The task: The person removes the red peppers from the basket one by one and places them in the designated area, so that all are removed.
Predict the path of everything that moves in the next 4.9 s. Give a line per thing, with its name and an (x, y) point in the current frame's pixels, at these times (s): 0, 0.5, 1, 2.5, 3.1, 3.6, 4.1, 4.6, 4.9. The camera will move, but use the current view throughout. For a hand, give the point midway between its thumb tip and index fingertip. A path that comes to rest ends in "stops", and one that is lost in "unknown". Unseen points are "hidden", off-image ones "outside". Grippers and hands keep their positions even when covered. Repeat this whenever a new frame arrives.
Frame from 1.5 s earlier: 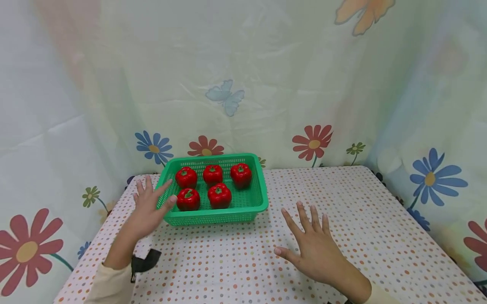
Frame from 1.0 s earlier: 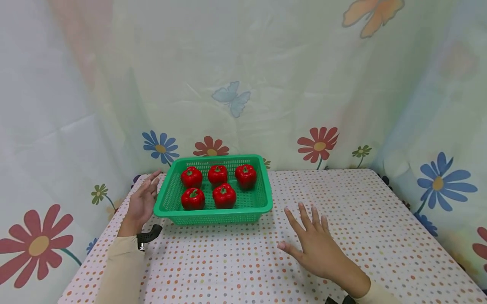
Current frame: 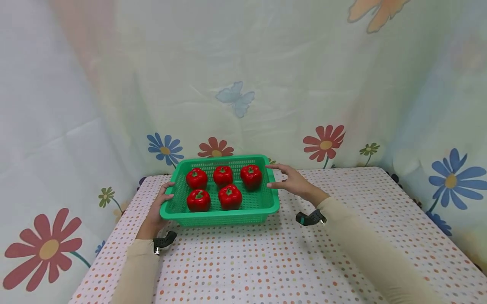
red bell pepper: (251, 177) (251, 177) (251, 177) (249, 177) (248, 163) (264, 155) (282, 155) (293, 168) (293, 172)
right hand: (279, 175) (268, 163) (262, 165) (261, 172) (260, 159) (275, 149) (293, 150) (303, 162) (303, 166)

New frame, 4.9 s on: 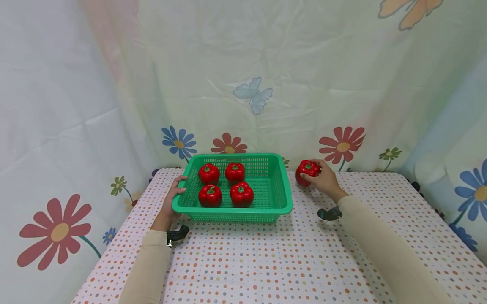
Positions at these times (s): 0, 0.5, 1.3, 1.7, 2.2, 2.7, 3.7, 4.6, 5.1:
red bell pepper: (242, 194) (242, 194) (242, 194) (242, 194) (242, 194) (242, 194) (243, 191) (247, 180) (265, 170)
right hand: (317, 167) (316, 170) (304, 148) (267, 166) (251, 183) (252, 192) (253, 189) (257, 177) (276, 167)

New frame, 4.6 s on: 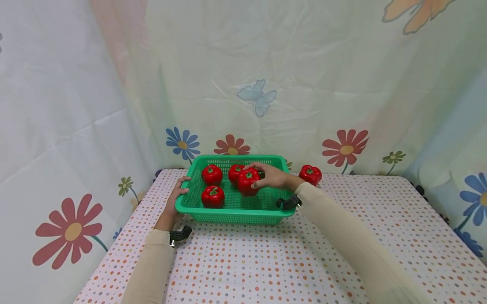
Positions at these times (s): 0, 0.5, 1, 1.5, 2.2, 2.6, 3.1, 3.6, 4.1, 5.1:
red bell pepper: (249, 182) (267, 172) (298, 164) (319, 162) (345, 169) (341, 176) stops
right hand: (259, 178) (278, 168) (310, 162) (332, 159) (356, 164) (354, 171) (354, 173) (355, 174) (354, 164) (243, 186)

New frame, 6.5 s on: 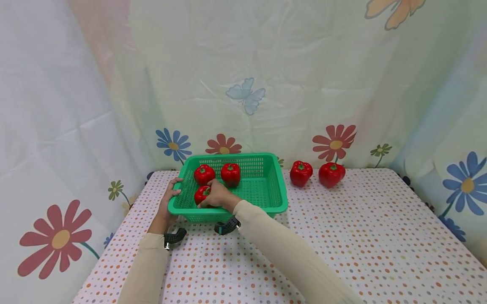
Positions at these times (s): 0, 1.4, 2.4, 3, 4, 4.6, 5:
red bell pepper: (203, 196) (205, 189) (225, 182) (250, 182) (294, 180) (333, 171) (348, 176)
right hand: (214, 194) (217, 185) (236, 177) (263, 177) (309, 175) (349, 163) (364, 169)

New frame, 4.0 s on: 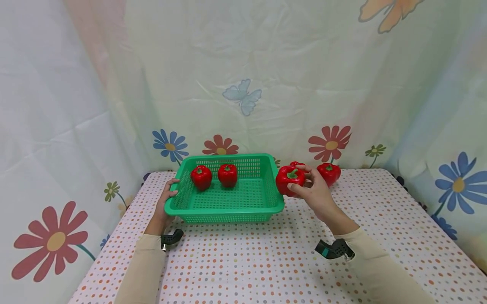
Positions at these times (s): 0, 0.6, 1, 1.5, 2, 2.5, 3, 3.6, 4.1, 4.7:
red bell pepper: (290, 181) (328, 171) (343, 176) (355, 179) stops
right hand: (305, 176) (344, 164) (359, 169) (373, 171) (378, 171) (375, 174) (376, 173) (352, 144) (271, 141) (241, 160)

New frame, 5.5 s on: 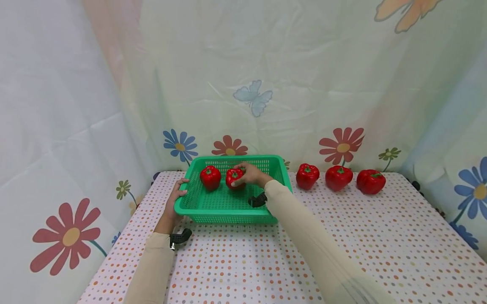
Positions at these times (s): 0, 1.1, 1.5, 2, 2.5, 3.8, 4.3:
red bell pepper: (235, 178) (234, 178) (238, 179) (236, 174) (237, 165) (258, 173) (275, 179)
right hand: (244, 176) (244, 174) (248, 171) (244, 171) (243, 164) (268, 169) (286, 175)

